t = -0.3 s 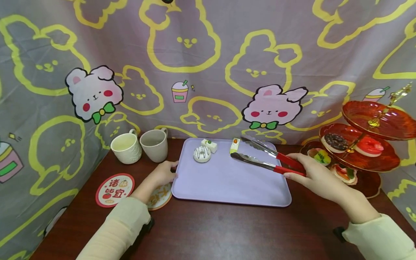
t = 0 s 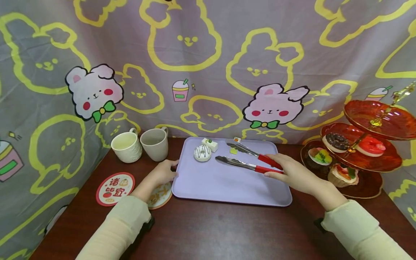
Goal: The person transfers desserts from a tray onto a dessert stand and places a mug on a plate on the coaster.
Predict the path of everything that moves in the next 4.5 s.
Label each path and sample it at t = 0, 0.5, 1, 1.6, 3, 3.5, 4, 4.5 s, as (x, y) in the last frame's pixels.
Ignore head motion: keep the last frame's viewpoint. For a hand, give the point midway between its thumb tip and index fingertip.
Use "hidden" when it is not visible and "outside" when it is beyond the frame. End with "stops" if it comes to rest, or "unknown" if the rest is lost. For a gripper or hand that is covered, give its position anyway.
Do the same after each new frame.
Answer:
metal tongs with red handles: (256, 162) (238, 161) (230, 161) (223, 162) (236, 164) (252, 165) (268, 169) (293, 166)
white donut with chocolate drizzle: (202, 153) (202, 153) (202, 153) (201, 154) (210, 155) (222, 155) (236, 156) (256, 151)
right hand: (265, 165) (246, 165) (238, 165) (229, 164) (245, 166) (260, 168) (278, 172) (305, 169)

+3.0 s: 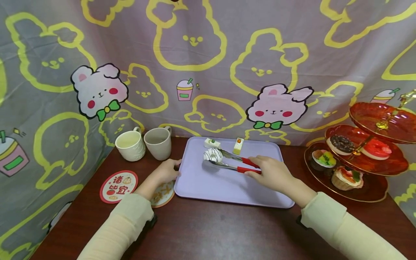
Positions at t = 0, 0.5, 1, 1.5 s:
metal tongs with red handles: (239, 164) (255, 166) (271, 170) (296, 167)
white donut with chocolate drizzle: (213, 155) (225, 155) (238, 157) (259, 151)
right hand: (247, 167) (263, 168) (281, 173) (309, 171)

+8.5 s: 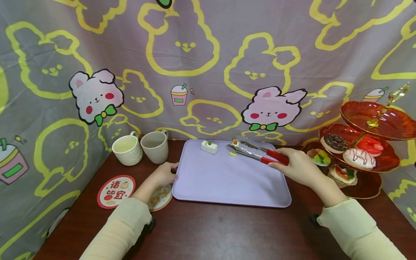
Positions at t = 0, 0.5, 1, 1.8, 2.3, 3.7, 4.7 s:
metal tongs with red handles: (264, 155) (246, 157) (237, 155) (236, 154) (242, 159) (273, 163) (306, 154)
white cake slice with green topping: (209, 147) (209, 147) (209, 147) (209, 146) (213, 151) (233, 150) (262, 136)
right hand: (272, 159) (253, 159) (244, 157) (242, 158) (247, 162) (282, 166) (317, 159)

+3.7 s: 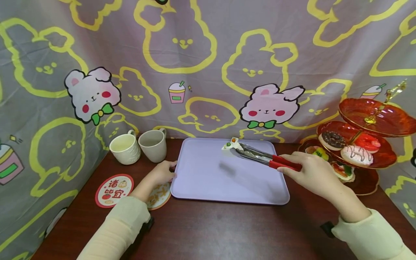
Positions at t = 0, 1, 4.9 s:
metal tongs with red handles: (271, 161) (304, 151) (358, 138)
white cake slice with green topping: (231, 148) (260, 134) (364, 117)
right hand: (280, 164) (315, 156) (369, 140)

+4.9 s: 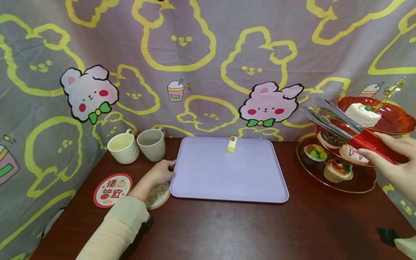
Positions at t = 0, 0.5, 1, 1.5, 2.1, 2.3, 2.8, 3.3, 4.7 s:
metal tongs with red handles: (358, 136) (301, 147) (273, 156) (259, 159) (249, 159) (252, 158) (257, 158) (259, 157) (260, 157)
right hand: (368, 138) (311, 151) (279, 157) (267, 164) (256, 166) (259, 164) (262, 163) (264, 162) (265, 159)

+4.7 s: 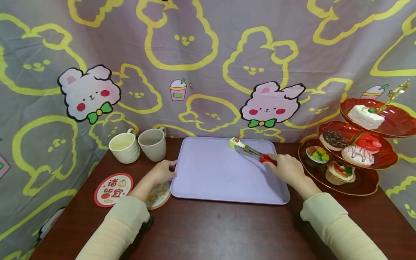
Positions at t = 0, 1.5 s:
metal tongs with red handles: (261, 157) (285, 163)
yellow cake slice with orange topping: (236, 144) (251, 147)
right hand: (266, 159) (292, 166)

